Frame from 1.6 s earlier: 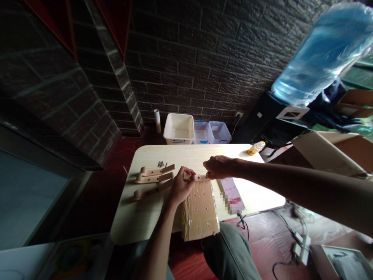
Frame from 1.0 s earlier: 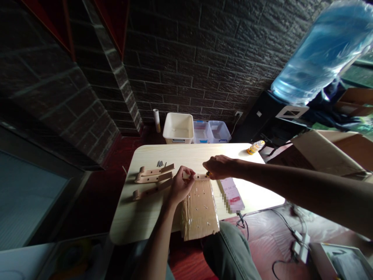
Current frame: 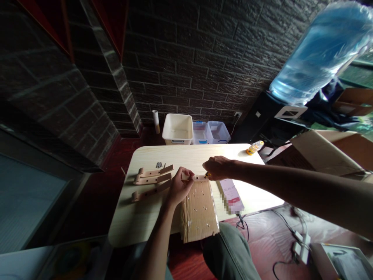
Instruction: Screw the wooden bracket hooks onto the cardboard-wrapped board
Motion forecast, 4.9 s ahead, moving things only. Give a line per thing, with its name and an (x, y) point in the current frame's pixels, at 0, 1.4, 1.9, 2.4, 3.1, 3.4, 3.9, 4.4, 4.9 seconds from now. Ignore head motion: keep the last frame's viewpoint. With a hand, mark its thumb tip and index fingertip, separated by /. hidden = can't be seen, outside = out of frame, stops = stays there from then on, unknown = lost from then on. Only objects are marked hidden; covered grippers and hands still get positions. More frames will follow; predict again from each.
yellow and black screwdriver: (207, 174) (217, 169) (231, 197) (226, 204) (220, 202) (220, 200) (229, 211) (243, 228) (243, 228)
wooden bracket hook: (151, 192) (151, 192) (151, 192) (151, 192) (151, 192) (151, 194) (145, 209) (213, 207) (215, 213)
left hand: (194, 176)/(189, 177) (195, 181)/(187, 168) (192, 212)/(182, 195) (186, 224)/(178, 207) (141, 201)/(130, 197) (141, 207)/(135, 203) (136, 245)/(126, 233) outside/(209, 257) outside/(210, 253)
right hand: (210, 178)/(208, 171) (219, 170)/(218, 166) (233, 200)/(224, 200) (227, 208)/(222, 207) (217, 203)/(216, 208) (217, 202)/(218, 202) (229, 211)/(223, 206) outside/(226, 257) outside/(245, 268)

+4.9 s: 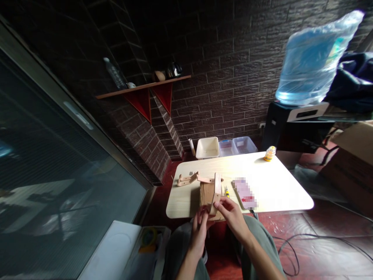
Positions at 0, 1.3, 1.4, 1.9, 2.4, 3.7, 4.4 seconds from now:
wooden bracket hook: (217, 194) (215, 197) (213, 197) (212, 198) (210, 197) (207, 201) (211, 187)
left hand: (206, 211)/(206, 206) (215, 219)/(213, 212) (215, 218)/(215, 215) (209, 219)/(210, 218) (208, 215)/(208, 214) (203, 192)/(203, 189) (206, 182)/(205, 181)
right hand: (216, 205)/(214, 203) (217, 203)/(214, 205) (217, 203)/(214, 207) (212, 223)/(210, 215) (214, 218)/(213, 216) (218, 200)/(218, 190) (218, 180)/(218, 178)

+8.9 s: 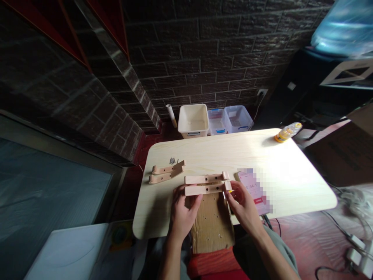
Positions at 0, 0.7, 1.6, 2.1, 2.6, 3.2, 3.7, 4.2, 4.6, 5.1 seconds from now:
wooden bracket hook: (207, 189) (207, 189) (207, 191) (208, 194) (208, 197) (208, 197) (208, 198) (209, 198) (210, 198) (205, 199)
left hand: (199, 196)/(196, 188) (199, 197)/(196, 188) (199, 197)/(196, 189) (199, 201)/(197, 191) (200, 203)/(198, 194) (201, 203)/(199, 195) (201, 203)/(198, 195) (203, 205)/(198, 191) (206, 218)/(190, 197) (204, 227)/(192, 207)
right hand: (227, 192)/(227, 186) (226, 192)/(226, 187) (227, 193)/(226, 188) (227, 197)/(227, 192) (227, 199)/(228, 195) (226, 199)/(226, 193) (225, 200)/(226, 194) (225, 203)/(228, 191) (228, 219)/(233, 199) (229, 224)/(229, 207)

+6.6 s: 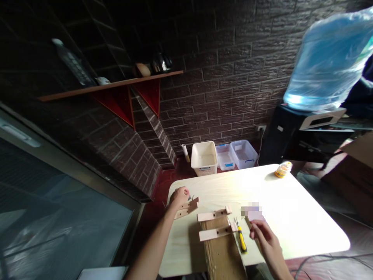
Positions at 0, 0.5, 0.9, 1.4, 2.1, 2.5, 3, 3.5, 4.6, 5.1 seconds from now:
small dark screw: hidden hidden hidden (199, 209) (225, 261) outside outside outside outside hidden
left hand: (188, 194)/(188, 194) (193, 197)/(191, 199) (195, 196)/(193, 197) (199, 206)/(200, 210) outside outside outside outside outside outside
right hand: (252, 230)/(248, 231) (227, 190)/(226, 194) (240, 195)/(238, 199) (234, 239)/(230, 233) outside outside outside outside (251, 262)/(248, 260) (240, 240)/(244, 244)

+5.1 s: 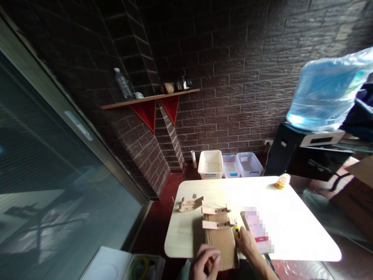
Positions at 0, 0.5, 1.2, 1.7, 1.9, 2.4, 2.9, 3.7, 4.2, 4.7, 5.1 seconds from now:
yellow and black screwdriver: (237, 230) (239, 244) (241, 268) (250, 253) (250, 243) (243, 217) (226, 197) (221, 196) (218, 202) stops
cardboard-wrapped board: (220, 239) (220, 239) (220, 242) (223, 241) (222, 238) (222, 232) stops
wooden bracket hook: (216, 211) (216, 211) (216, 211) (210, 214) (206, 218) (204, 235) stops
wooden bracket hook: (218, 225) (218, 225) (218, 224) (216, 227) (215, 227) (216, 232) stops
small dark screw: hidden hidden (193, 274) (184, 259) (186, 248) (189, 229) (196, 221) (209, 209) (206, 218) (204, 219) (202, 223)
left hand: (221, 258)/(222, 258) (209, 275)/(207, 268) outside/(191, 273) (183, 266)/(182, 257) (182, 253)/(181, 245) (187, 227)/(187, 227) (195, 222)/(195, 221) (207, 210)/(210, 210) (205, 218)/(207, 218) (202, 220)/(205, 220) (200, 225)/(204, 223)

